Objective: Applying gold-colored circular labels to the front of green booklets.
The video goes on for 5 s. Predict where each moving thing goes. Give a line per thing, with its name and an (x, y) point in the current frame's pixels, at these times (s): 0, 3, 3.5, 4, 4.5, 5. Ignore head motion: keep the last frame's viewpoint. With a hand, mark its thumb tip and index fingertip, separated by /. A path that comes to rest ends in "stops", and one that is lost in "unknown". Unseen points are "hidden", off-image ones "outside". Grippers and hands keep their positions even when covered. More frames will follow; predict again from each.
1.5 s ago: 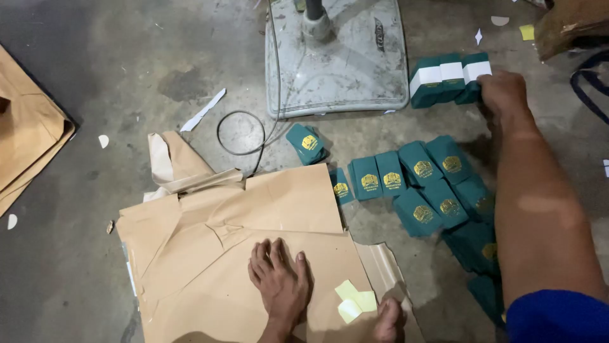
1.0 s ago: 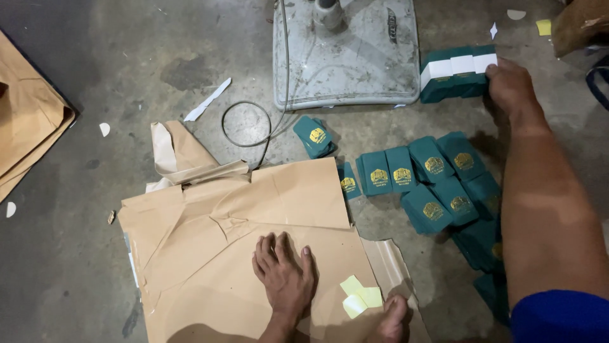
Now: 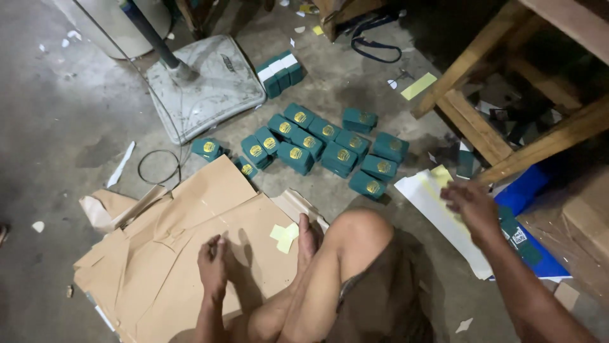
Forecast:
long yellow adhesive paper strip: (447, 191) hidden hidden hidden (244, 230) (245, 233)

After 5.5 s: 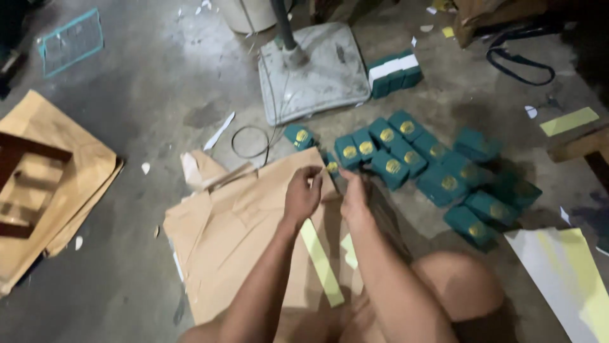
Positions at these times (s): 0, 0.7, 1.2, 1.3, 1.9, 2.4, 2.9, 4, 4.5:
thick stack of green booklets: (347, 152) (347, 154) (351, 158) (351, 158) (299, 211) (285, 255) stops
thin stack of green booklets: (331, 165) (331, 165) (331, 165) (331, 165) (331, 165) (331, 165) (331, 165) (352, 177) (353, 181)
thin stack of green booklets: hidden hidden hidden hidden (343, 156) (343, 156) (338, 152) (354, 174) (355, 177)
left hand: (318, 178)/(318, 170) (342, 151)/(339, 148) (344, 157)/(341, 144) (345, 159)/(341, 145) (300, 231)/(292, 196) (281, 266)/(279, 246) (281, 260)/(272, 254) stops
right hand: (343, 170)/(345, 166) (343, 164)/(348, 165) (349, 171)/(351, 166) (352, 172)/(353, 166) (308, 232)/(300, 187) (297, 258)/(289, 231) (342, 157)/(337, 144) (357, 187)/(358, 168) (356, 191)/(367, 173)

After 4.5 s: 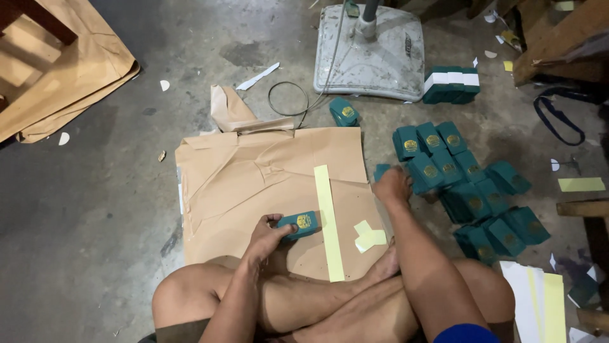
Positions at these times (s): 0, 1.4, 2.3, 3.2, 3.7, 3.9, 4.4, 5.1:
thick stack of green booklets: (299, 225) (296, 224) (282, 233) (293, 233) (291, 221) (291, 228) (288, 233) (292, 229)
thin stack of green booklets: (383, 173) (295, 217) hidden hidden hidden hidden hidden hidden
thin stack of green booklets: (383, 171) (296, 215) hidden hidden hidden hidden hidden hidden
left hand: (293, 227)/(278, 217) (295, 229)/(280, 215) (288, 249)/(277, 207) (298, 252)/(281, 214) (296, 239)/(282, 206) (300, 241)/(281, 208) (293, 252)/(279, 217) (299, 252)/(283, 215)
right hand: (380, 184)/(394, 171) (306, 220)/(295, 208) (295, 253)/(285, 212) (304, 248)/(286, 205) (300, 241)/(278, 199) (302, 245)/(279, 206) (298, 249)/(287, 213) (298, 250)/(280, 208)

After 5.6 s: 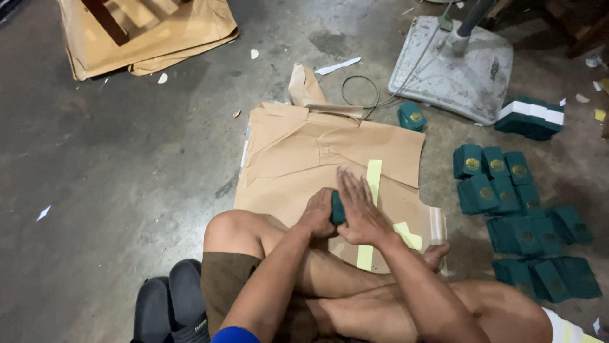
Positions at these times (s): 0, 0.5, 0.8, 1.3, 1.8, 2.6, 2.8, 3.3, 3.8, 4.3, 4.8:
long yellow adhesive paper strip: (372, 202) (372, 202) (372, 202) (372, 202) (372, 202) (372, 202) (372, 202) (372, 202) (372, 202) (372, 224) (380, 224)
thick stack of green booklets: (338, 208) (341, 204) (337, 208) (372, 200) stops
left hand: (338, 225)/(334, 189) (334, 223)/(334, 190) (330, 223)/(331, 190) (359, 198)/(358, 199) (363, 203)/(357, 206) (357, 183)/(357, 197) (362, 206)/(361, 177) (360, 216)/(359, 197) (358, 242)/(351, 239) (363, 250)/(357, 248) (357, 243)/(359, 247)
right hand: (342, 225)/(339, 175) (349, 225)/(344, 183) (345, 225)/(340, 186) (383, 202)/(379, 200) (380, 206)/(380, 210) (389, 202)/(388, 204) (399, 221)/(405, 187) (389, 218)/(390, 200) (380, 243)/(383, 241) (373, 246)/(377, 250) (369, 242)/(370, 246)

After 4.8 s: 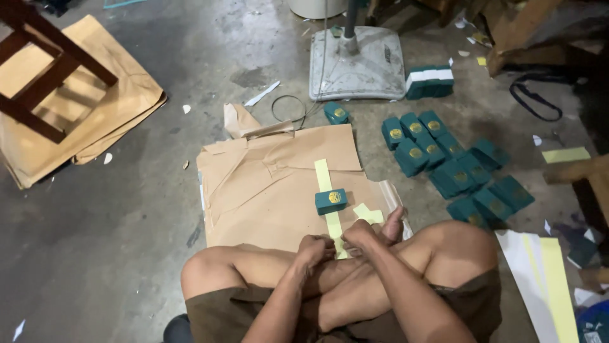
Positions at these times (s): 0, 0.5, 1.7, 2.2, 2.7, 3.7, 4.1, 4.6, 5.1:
long yellow adhesive paper strip: (331, 213) (333, 215) (320, 187) stops
left hand: (331, 241)/(334, 244) (334, 245)/(333, 233) (322, 221)/(323, 220) (325, 224)/(326, 225) stops
right hand: (342, 236)/(344, 239) (342, 231)/(346, 231) (331, 219)/(330, 217) (331, 222)/(331, 219) stops

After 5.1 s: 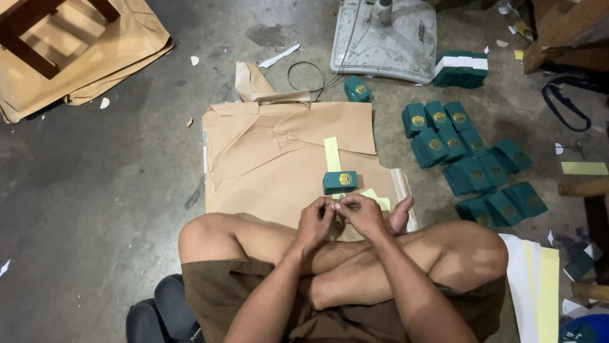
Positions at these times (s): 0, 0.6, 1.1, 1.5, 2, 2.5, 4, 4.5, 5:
long yellow adhesive paper strip: (334, 169) (332, 171) (337, 196) stops
left hand: (333, 206)/(334, 206) (331, 205)/(329, 202) (327, 205)/(327, 207) (340, 215)/(342, 221) (339, 216)/(340, 220) (338, 217)/(340, 223) (333, 187)/(335, 171) (334, 179)/(327, 172) (316, 160)/(323, 172)
right hand: (338, 206)/(340, 204) (357, 204)/(361, 190) (345, 217)/(349, 210) (349, 221)/(351, 216) (347, 222)/(352, 221) (376, 208)/(379, 198) (363, 186)/(354, 177) (366, 181)/(358, 169) (362, 176)/(352, 180)

